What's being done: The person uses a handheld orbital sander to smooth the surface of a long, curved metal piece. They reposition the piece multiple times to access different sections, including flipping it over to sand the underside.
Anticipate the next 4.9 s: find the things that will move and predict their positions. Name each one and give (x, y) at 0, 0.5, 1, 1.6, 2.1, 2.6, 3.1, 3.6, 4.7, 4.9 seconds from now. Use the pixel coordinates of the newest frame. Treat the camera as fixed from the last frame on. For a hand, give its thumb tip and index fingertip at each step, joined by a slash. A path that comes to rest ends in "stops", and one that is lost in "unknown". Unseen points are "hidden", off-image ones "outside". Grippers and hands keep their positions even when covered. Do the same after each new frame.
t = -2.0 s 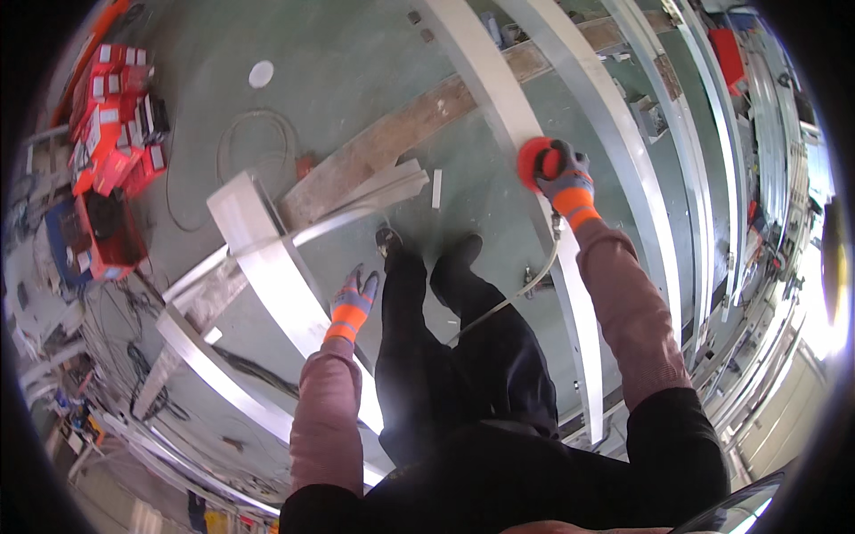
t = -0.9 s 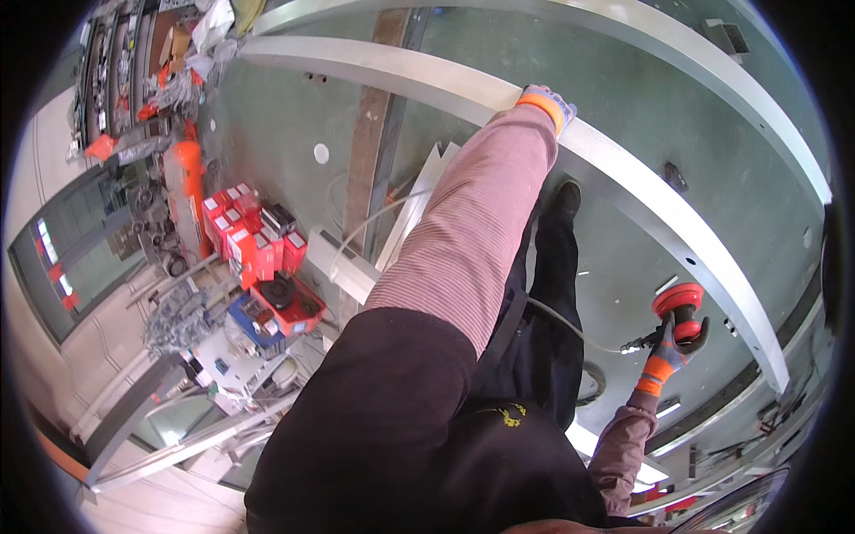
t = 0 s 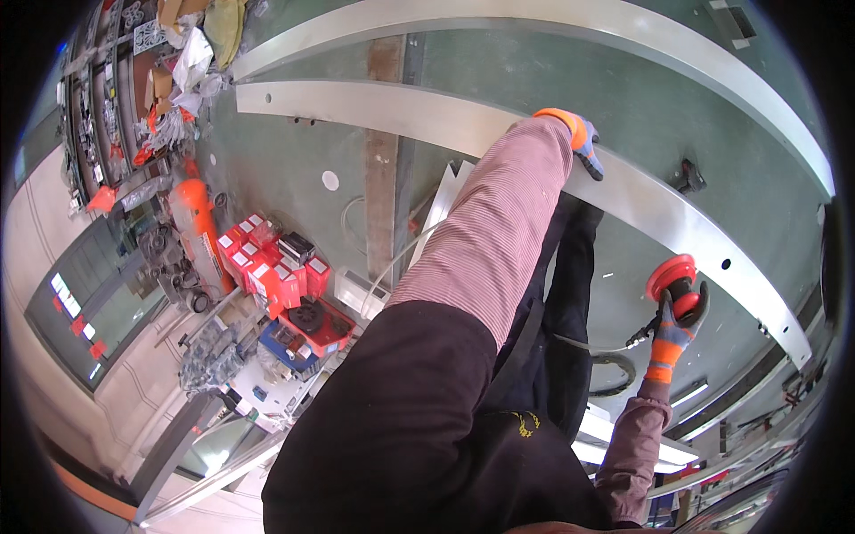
red pneumatic orbital sander: (676, 286) (628, 207) (480, 148) (373, 120) (363, 110) (368, 129) (354, 100) (422, 101) (383, 93) (359, 91)
long silver metal beam with hinges and holes: (577, 163) (545, 73) stops
left hand: (598, 180)/(593, 139) (504, 174)/(489, 148) (416, 230)/(386, 225) (416, 223)/(382, 219) stops
right hand: (665, 295)/(702, 283) (626, 234)/(624, 189) (494, 164)/(466, 130) (385, 129)/(357, 104) (374, 118)/(347, 94) (380, 134)/(353, 118) (360, 106)/(337, 86) (442, 111)/(410, 92) (399, 101)/(372, 80) (368, 96)/(346, 77)

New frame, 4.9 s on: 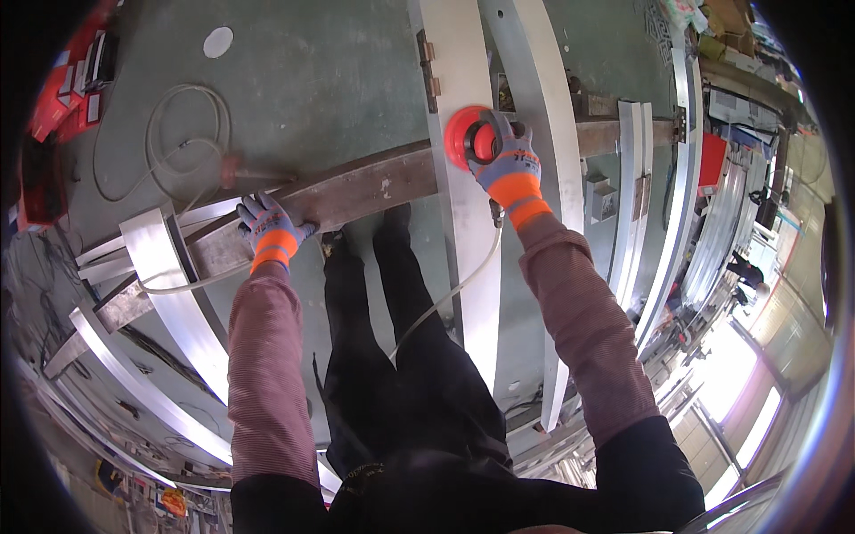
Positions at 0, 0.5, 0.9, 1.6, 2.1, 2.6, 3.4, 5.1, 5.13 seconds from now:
red pneumatic orbital sander: (473, 139) (469, 69) (459, 8) outside outside outside (479, 95) (486, 373) (489, 370)
right hand: (472, 157)/(487, 117) (470, 85)/(486, 39) (458, 24)/outside outside outside outside (479, 110)/(501, 70) (472, 383)/(495, 374) (474, 378)/(497, 368)

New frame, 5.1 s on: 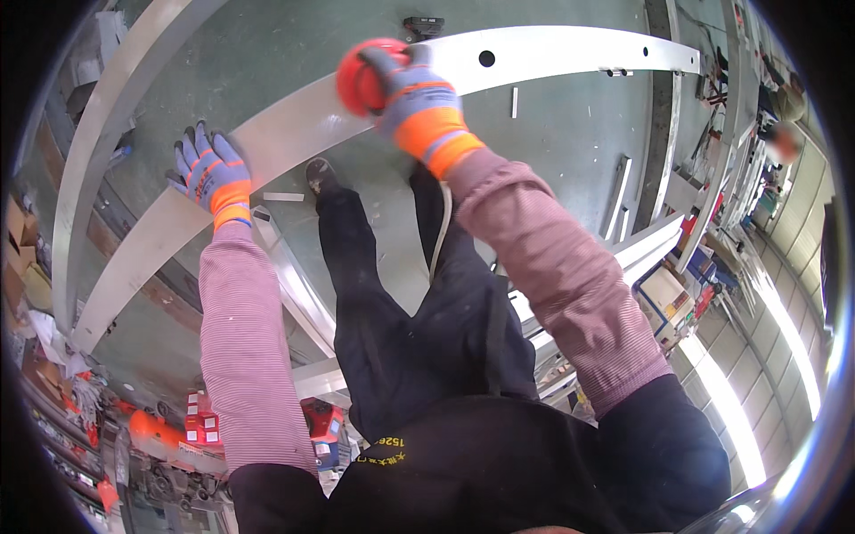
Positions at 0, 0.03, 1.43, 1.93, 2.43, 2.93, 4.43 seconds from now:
red pneumatic orbital sander: (371, 77) (355, 79) (479, 38) (608, 41) (643, 52) (653, 50) (686, 69)
left hand: (217, 135)/(200, 121) (215, 136)/(199, 122) (343, 58)/(327, 37) (466, 25)/(456, 5) (462, 33)/(454, 13) (455, 37)/(447, 18) (616, 25)/(605, 17)
right hand: (395, 106)/(384, 51) (374, 110)/(354, 58) (481, 71)/(473, 22) (604, 55)/(608, 26) (642, 58)/(655, 44) (649, 57)/(658, 44) (684, 77)/(690, 61)

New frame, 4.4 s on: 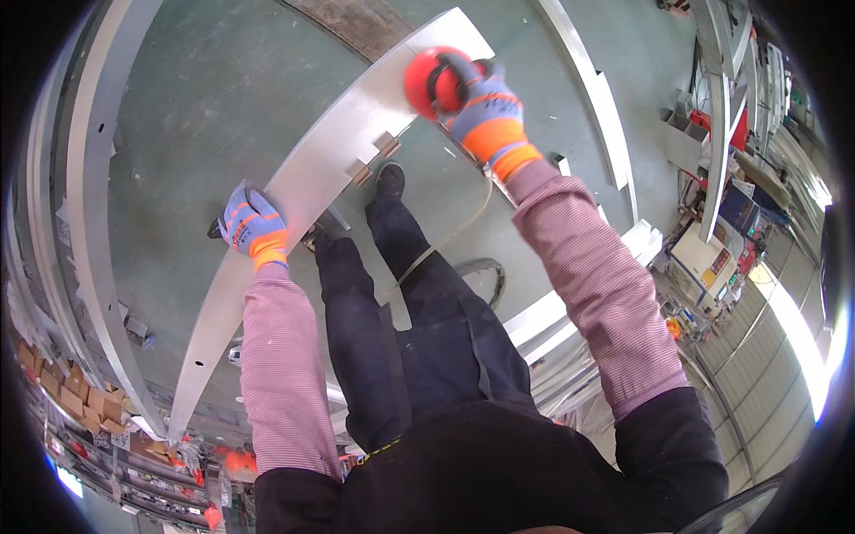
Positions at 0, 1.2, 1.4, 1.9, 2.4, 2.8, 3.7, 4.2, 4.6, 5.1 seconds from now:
red pneumatic orbital sander: (441, 83) (491, 60) (490, 56) (476, 46) (482, 66) (443, 45) (488, 28) (501, 54) (486, 44) (493, 74)
left hand: (251, 190)/(245, 181) (266, 204)/(256, 188) (266, 205)/(255, 188) (260, 198)/(248, 185) (359, 86)/(339, 79) (358, 87)/(342, 76) (353, 100)/(339, 83) (345, 107)/(334, 87) (334, 104)/(326, 92) (329, 103)/(321, 91)
right hand: (443, 106)/(445, 54) (489, 80)/(497, 36) (489, 78)/(497, 35) (491, 81)/(488, 38) (495, 94)/(493, 68) (451, 74)/(436, 48) (502, 25)/(482, 10) (511, 52)/(491, 38) (492, 44)/(473, 27) (500, 69)/(493, 55)

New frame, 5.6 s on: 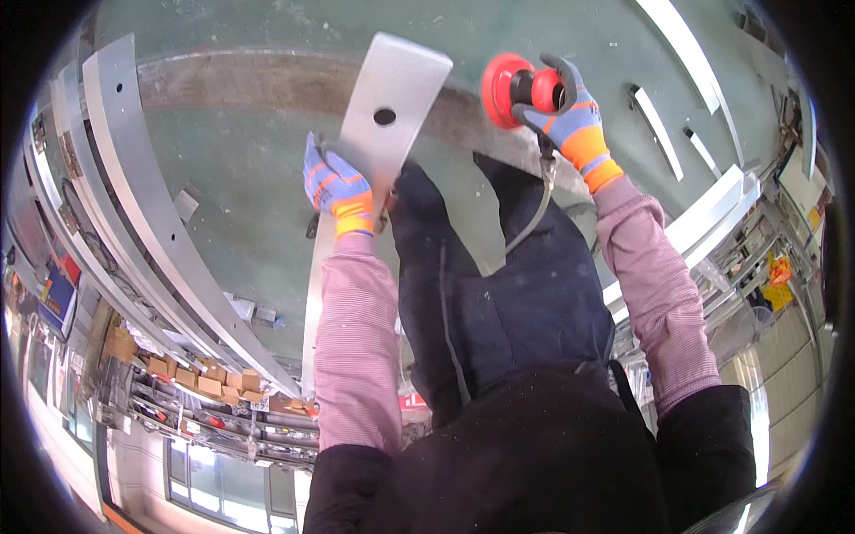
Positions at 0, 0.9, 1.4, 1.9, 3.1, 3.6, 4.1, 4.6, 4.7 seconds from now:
red pneumatic orbital sander: (520, 91) (508, 102) (517, 118) (502, 131) (321, 74) (343, 20) (380, 47) (372, 32) (345, 19)
long silver metal beam with hinges and holes: (337, 220) (329, 257) (330, 222) (327, 205) (317, 235) (324, 233) (329, 238) stops
left hand: (337, 149)/(310, 136) (395, 212)/(344, 169) (382, 222)/(336, 175) (372, 213)/(321, 165) (296, 245)/(282, 235) (301, 243)/(286, 234) (308, 244)/(292, 234) stops
right hand: (519, 109)/(542, 56) (508, 119)/(554, 59) (513, 132)/(562, 85) (499, 155)/(547, 101) (335, 73)/(291, 20) (351, 40)/outside (386, 64)/(369, 4) (378, 50)/outside (362, 40)/outside

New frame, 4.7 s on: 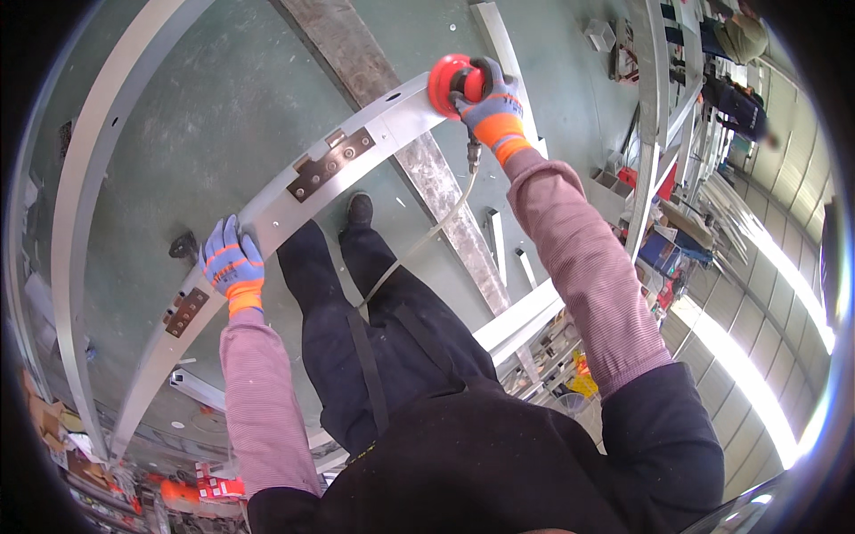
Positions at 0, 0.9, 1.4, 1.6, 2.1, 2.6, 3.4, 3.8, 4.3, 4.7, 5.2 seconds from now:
red pneumatic orbital sander: (456, 85) (435, 108) (410, 121) (438, 128) (367, 196) (241, 257) (165, 360) (146, 381) (131, 418) (124, 434) (118, 426)
long silver metal beam with hinges and holes: (238, 251) (226, 248) (229, 237) (239, 227) (208, 258) (169, 260) stops
left hand: (245, 235)/(232, 216) (240, 227)/(228, 211) (222, 233)/(215, 218) (234, 225)/(226, 207) (239, 224)/(219, 202) (227, 371)/(220, 361) (312, 362)/(309, 352) (300, 381)/(295, 375) (249, 396)/(248, 388) (167, 429)/(164, 424) (117, 440)/(121, 439)
right hand: (455, 104)/(474, 67) (434, 128)/(442, 83) (406, 150)/(414, 97) (426, 155)/(442, 108) (374, 212)/(368, 173) (258, 268)/(220, 243) (174, 364)/(147, 355) (154, 383)/(130, 378) (136, 420)/(121, 417) (125, 434)/(116, 434) (126, 434)/(114, 419)

